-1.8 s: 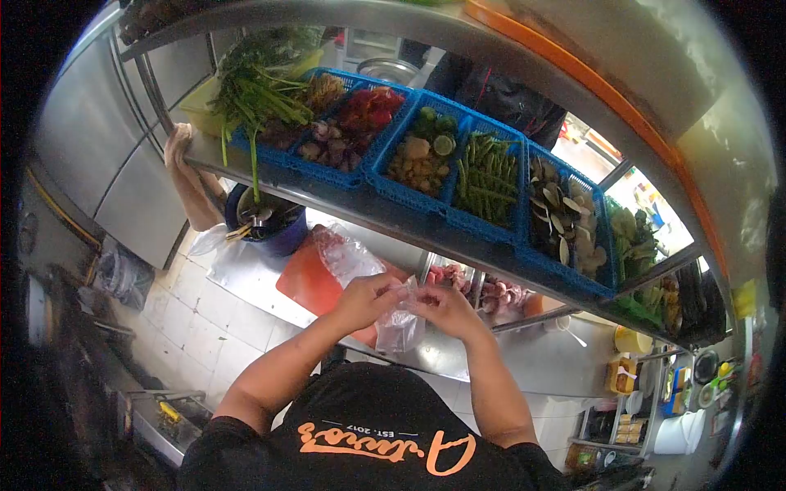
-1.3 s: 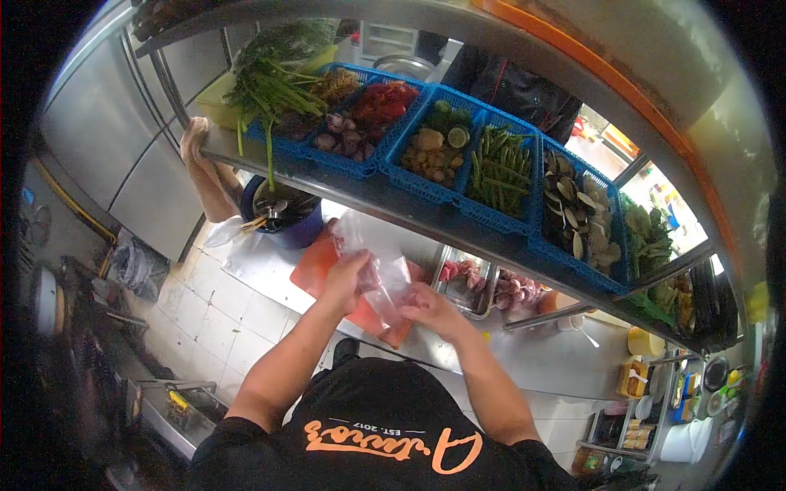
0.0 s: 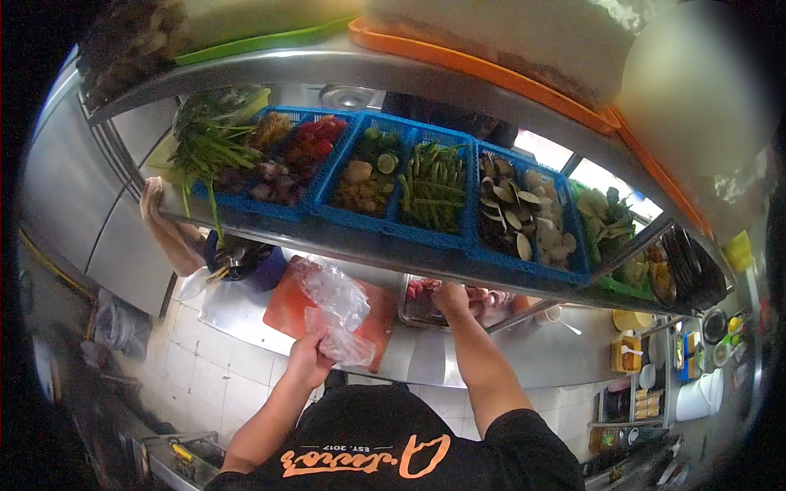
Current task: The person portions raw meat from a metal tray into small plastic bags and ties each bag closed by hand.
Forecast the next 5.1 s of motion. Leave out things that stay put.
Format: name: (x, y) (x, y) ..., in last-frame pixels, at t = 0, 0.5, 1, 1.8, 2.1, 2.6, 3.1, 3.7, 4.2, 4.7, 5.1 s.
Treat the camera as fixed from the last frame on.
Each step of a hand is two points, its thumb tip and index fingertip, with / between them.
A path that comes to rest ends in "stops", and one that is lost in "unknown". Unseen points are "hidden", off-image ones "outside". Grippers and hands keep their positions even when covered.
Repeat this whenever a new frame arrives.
small clear plastic bag: (343, 345) (336, 341) (336, 339) (340, 337) (342, 338) (359, 330) (340, 310) (365, 307) (380, 316) (366, 323) (400, 329)
left hand: (321, 327)/(332, 326) (317, 329)/(327, 328) (316, 327)/(327, 326) (323, 324)/(330, 320) (324, 323)/(331, 322) (347, 308)/(353, 307) (332, 295)/(331, 287) (363, 339)/(367, 331) (356, 336)/(362, 345) (367, 331)/(360, 335) (399, 328)/(399, 324)
right hand: (439, 283)/(440, 277) (427, 309)/(438, 301) (447, 295)/(448, 294) (439, 294)/(440, 296) (450, 283)/(451, 283) (359, 313)/(355, 309) (360, 311)/(359, 294) (376, 270)/(382, 264) (412, 276)/(417, 270) (369, 325)/(373, 326) (406, 326)/(397, 320)

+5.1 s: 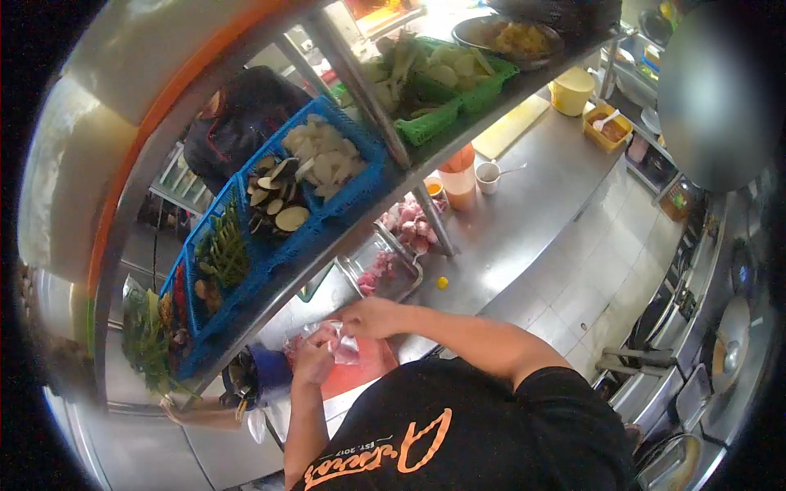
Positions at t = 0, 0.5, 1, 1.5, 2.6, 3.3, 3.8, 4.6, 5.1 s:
small clear plastic bag: (341, 340) (338, 314) (340, 344) (331, 358) hidden hidden hidden hidden hidden
left hand: (334, 343)/(333, 340) (337, 323)/(339, 312) (335, 342)/(338, 337) (325, 345)/(329, 344) (331, 342)/(327, 342) (330, 340)/(330, 333) (335, 351)/(338, 353) (344, 353)/(348, 346) (345, 364)/(352, 363)
right hand: (342, 334)/(341, 332) (350, 330)/(350, 323) (343, 340)/(346, 334) (335, 356)/(338, 349) (342, 349)/(347, 337) (340, 349)/(335, 333) (342, 349)/(346, 342) (332, 330)/(328, 325) (326, 297)/(331, 301)

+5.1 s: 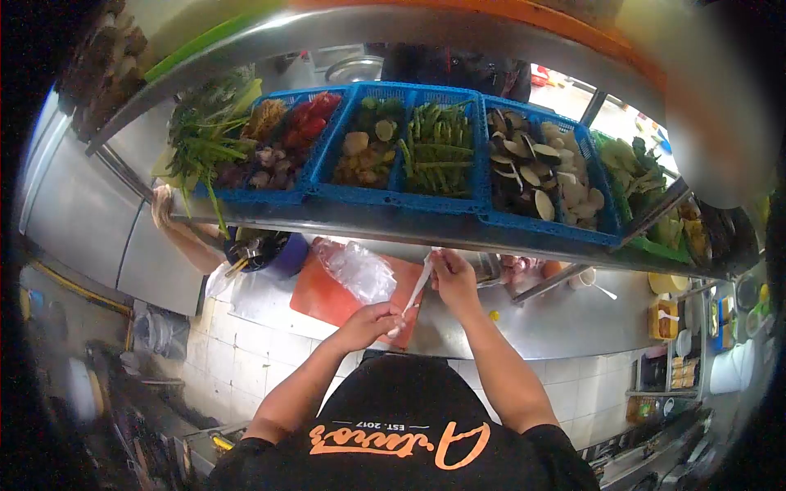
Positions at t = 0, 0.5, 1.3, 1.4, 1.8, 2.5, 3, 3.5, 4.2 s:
small clear plastic bag: (411, 301) (395, 305) hidden hidden hidden hidden hidden hidden hidden
small clear plastic bag: hidden hidden (382, 310) (380, 311) (378, 318) (375, 319) (387, 306) (367, 292) (370, 333)
handful of raw meat: (446, 257) (446, 257) (446, 257) (446, 257) (446, 257) (431, 275) (417, 293) (390, 293) hidden
left hand: (398, 321)/(401, 324) (392, 299)/(395, 300) (371, 298)/(375, 297) (368, 299)/(371, 296) (368, 305)/(361, 294) (356, 295)/(366, 298) (369, 285)/(380, 288) (371, 296)/(370, 280) (384, 306)/(385, 323)
right hand: (435, 255)/(431, 260) (396, 297)/(398, 290) (394, 314)/(402, 306) (389, 316)/(396, 309) (386, 317)/(390, 320) (428, 273)/(440, 262) (408, 263)/(405, 274) (382, 294)/(381, 283) (368, 305)/(360, 285)

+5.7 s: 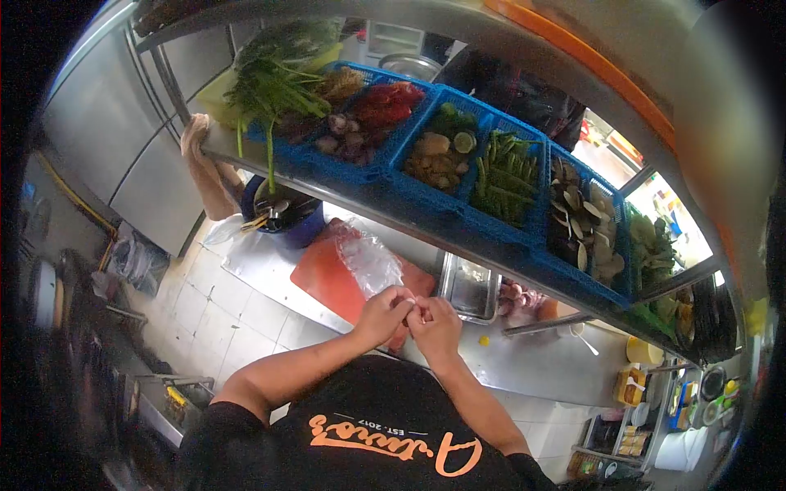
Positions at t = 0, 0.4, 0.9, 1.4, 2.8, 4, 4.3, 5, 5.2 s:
small clear plastic bag: (407, 319) (401, 325) (429, 329) hidden hidden hidden hidden hidden hidden
large clear plastic bag: hidden hidden hidden (370, 259) (386, 286) (411, 307) (422, 313) (391, 311) (399, 315)
left hand: (410, 303)/(411, 300) (406, 312)/(410, 313) (382, 284)/(375, 275) (372, 276)/(366, 260) (341, 253)/(338, 248) (406, 291)/(407, 292) (417, 296)/(417, 295) (382, 292)/(382, 292) (390, 293)/(390, 290)
right hand: (414, 308)/(419, 301) (411, 319)/(416, 315) (439, 311)/(451, 312) (370, 268)/(374, 273) (432, 304)/(434, 306) (412, 319)/(426, 290) (439, 318)/(446, 292) (504, 291)/(514, 290) (511, 280)/(516, 279)

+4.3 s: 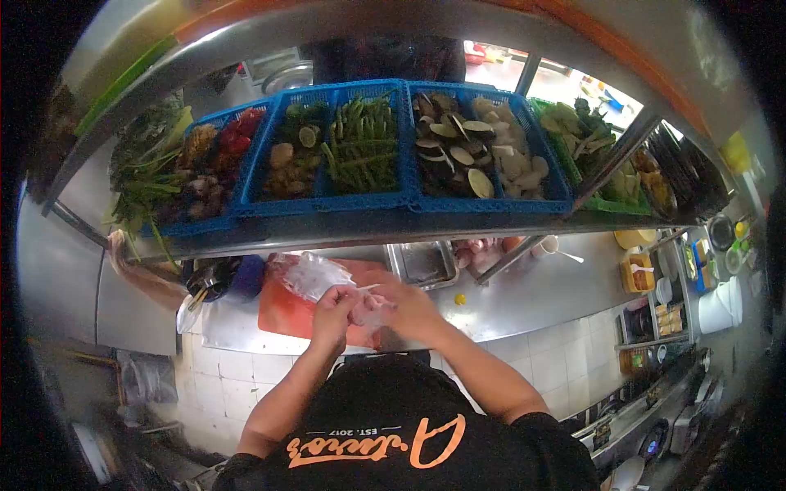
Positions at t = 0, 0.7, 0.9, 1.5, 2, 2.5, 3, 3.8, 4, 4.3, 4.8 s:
large clear plastic bag: (366, 309) (337, 320) (347, 320) (352, 311) (353, 320) (351, 313) (344, 325) (331, 328) (330, 334) (329, 329) (329, 325)
left hand: (355, 295)/(355, 293) (320, 308)/(320, 307) (328, 304)/(329, 301) (340, 289)/(339, 286) (338, 307)/(336, 305) (336, 297)/(336, 297) (331, 300)/(335, 302) (319, 305)/(319, 305) (317, 315)/(319, 314) (317, 306)/(321, 305) (316, 307)/(318, 307)
right hand: (380, 308)/(376, 279) (454, 244)/(465, 238) (455, 231)/(461, 228) (359, 305)/(360, 294) (458, 251)/(461, 244) (374, 295)/(368, 284) (342, 319)/(343, 301) (350, 312)/(351, 303) (354, 303)/(350, 291) (334, 312)/(325, 313) (370, 259)/(373, 246)

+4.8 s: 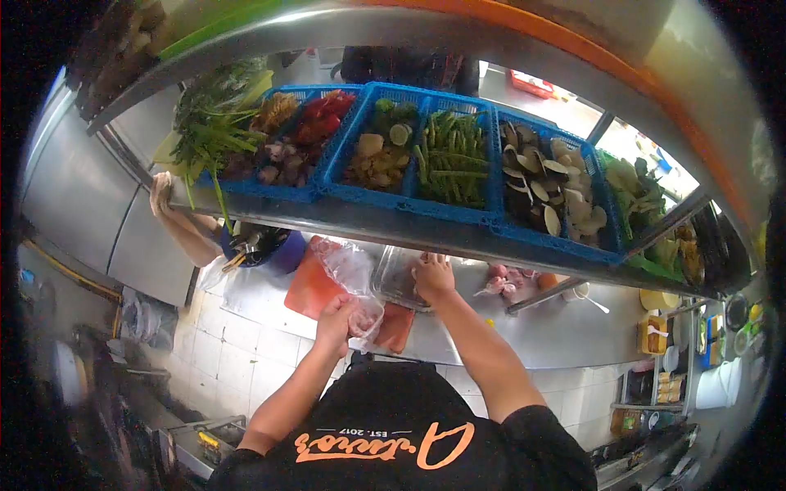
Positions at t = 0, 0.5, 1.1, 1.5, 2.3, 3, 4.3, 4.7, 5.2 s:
large clear plastic bag: (364, 319) (365, 322) (374, 326) (380, 326) (366, 328) (377, 323) (369, 320) (375, 318) (359, 328)
tied bags of raw meat: hidden hidden hidden hidden hidden hidden (486, 274) (424, 305) (368, 331)
right hand: (416, 265)/(421, 253) (373, 321)/(370, 309) (453, 286)/(452, 276) (493, 276)/(491, 273) (375, 329)/(372, 322) (461, 305)/(463, 296) (478, 275)/(483, 268) (431, 317)/(427, 284) (362, 324)/(365, 327)

